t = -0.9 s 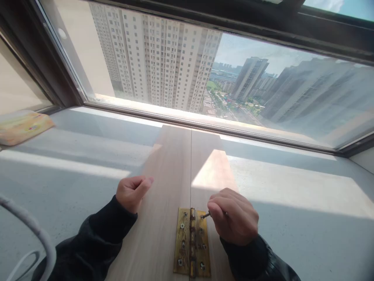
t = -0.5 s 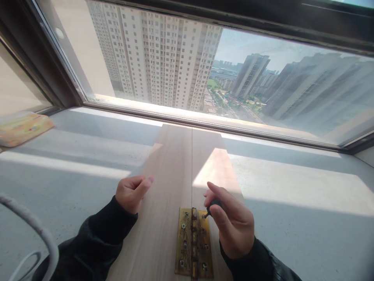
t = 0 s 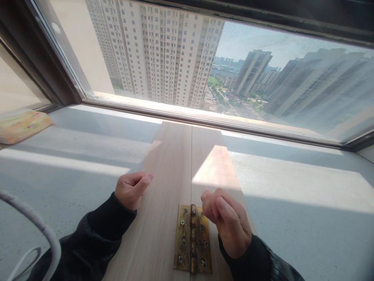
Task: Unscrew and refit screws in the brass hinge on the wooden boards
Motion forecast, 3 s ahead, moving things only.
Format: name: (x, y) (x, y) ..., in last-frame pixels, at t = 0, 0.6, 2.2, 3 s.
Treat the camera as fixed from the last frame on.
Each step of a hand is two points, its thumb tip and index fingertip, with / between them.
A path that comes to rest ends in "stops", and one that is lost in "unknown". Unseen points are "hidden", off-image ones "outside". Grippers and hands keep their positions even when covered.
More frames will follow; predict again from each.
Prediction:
right hand: (219, 199)/(216, 219) (206, 205)/(202, 223) unknown

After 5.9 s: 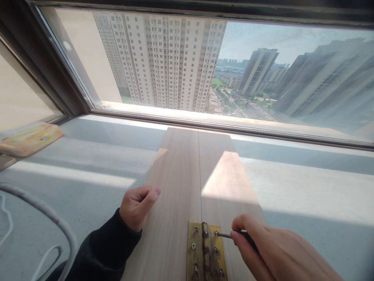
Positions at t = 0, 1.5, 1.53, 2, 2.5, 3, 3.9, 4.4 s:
stubby black-handled screwdriver: (241, 236) (229, 234) (228, 230) (229, 230) (221, 262) (237, 218) (227, 230) (224, 238)
right hand: (231, 235)/(242, 248) (224, 242)/(219, 229) (223, 239)/(221, 229) (223, 235)/(228, 226) outside/(207, 258) (238, 212)/(235, 201) (232, 236)/(229, 222) (227, 248)/(220, 227)

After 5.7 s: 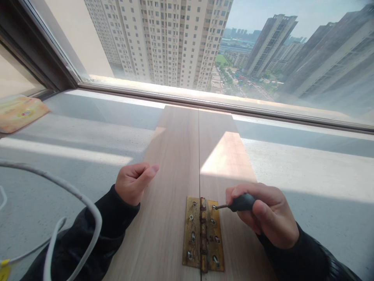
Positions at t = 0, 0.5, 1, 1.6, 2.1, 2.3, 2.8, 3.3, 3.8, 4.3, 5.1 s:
stubby black-handled screwdriver: (238, 204) (246, 221) (235, 211) (234, 217) (235, 218) (234, 213) (235, 221) (233, 218) (235, 213) (236, 209) (236, 224)
right hand: (256, 204)/(232, 200) (274, 222)/(231, 235) (244, 223)/(238, 210) (253, 221)/(222, 224) (235, 243)/(214, 212) (240, 229)/(234, 208) (249, 230)/(222, 225) (236, 243)/(214, 216) (240, 228)/(237, 206) (249, 219)/(236, 203) (244, 219)/(223, 234)

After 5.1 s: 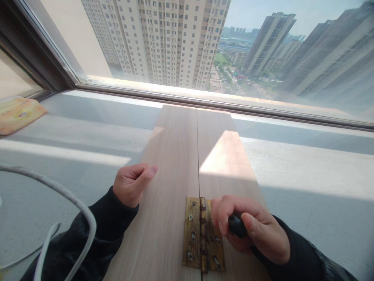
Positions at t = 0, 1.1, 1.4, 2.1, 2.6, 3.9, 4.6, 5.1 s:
stubby black-handled screwdriver: (235, 223) (238, 213) (238, 213) (236, 222) (242, 226) (237, 207) (242, 181) (241, 191)
right hand: (243, 218)/(222, 234) (251, 240)/(239, 209) (257, 224)/(230, 211) (253, 224)/(218, 219) (255, 211)/(227, 231) (243, 217)/(225, 205) (252, 168)/(234, 171) (243, 191)/(232, 185)

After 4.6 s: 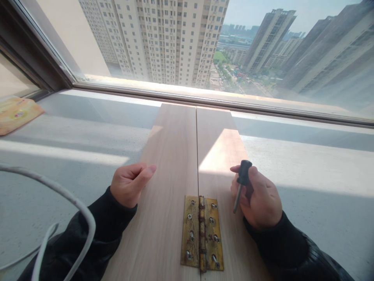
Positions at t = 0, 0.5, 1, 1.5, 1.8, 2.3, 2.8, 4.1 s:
stubby black-handled screwdriver: (242, 180) (240, 189) (239, 203) (242, 207) (241, 211) (240, 208) (234, 210) (225, 214)
right hand: (251, 166)/(234, 169) (243, 189)/(232, 183) (236, 205)/(233, 194) (234, 208)/(236, 198) (225, 209)/(235, 210) (229, 210)/(232, 206) (230, 213)/(222, 204) (221, 227)/(207, 209)

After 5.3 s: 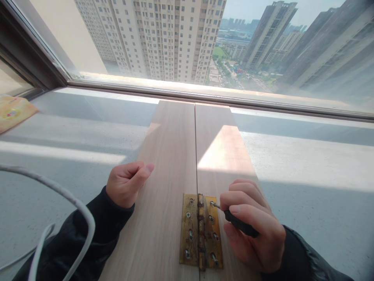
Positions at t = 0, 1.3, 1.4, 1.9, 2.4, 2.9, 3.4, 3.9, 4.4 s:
stubby black-handled screwdriver: (236, 222) (223, 219) (227, 222) (237, 222) (234, 220) (234, 215) (231, 215) (229, 207) (224, 218)
left hand: (150, 164)/(133, 185) (150, 164)/(133, 185) (150, 164)/(133, 185) (150, 164)/(132, 185) (150, 164)/(133, 185) (150, 164)/(133, 186) (150, 165)/(133, 186) (150, 165)/(133, 185) (158, 171)/(150, 188)
right hand: (228, 221)/(228, 216) (230, 228)/(208, 213) (232, 234)/(213, 223) (217, 226)/(209, 198) (216, 224)/(219, 207) (219, 217)/(215, 193) (218, 222)/(221, 208) (228, 220)/(211, 202) (231, 229)/(208, 216)

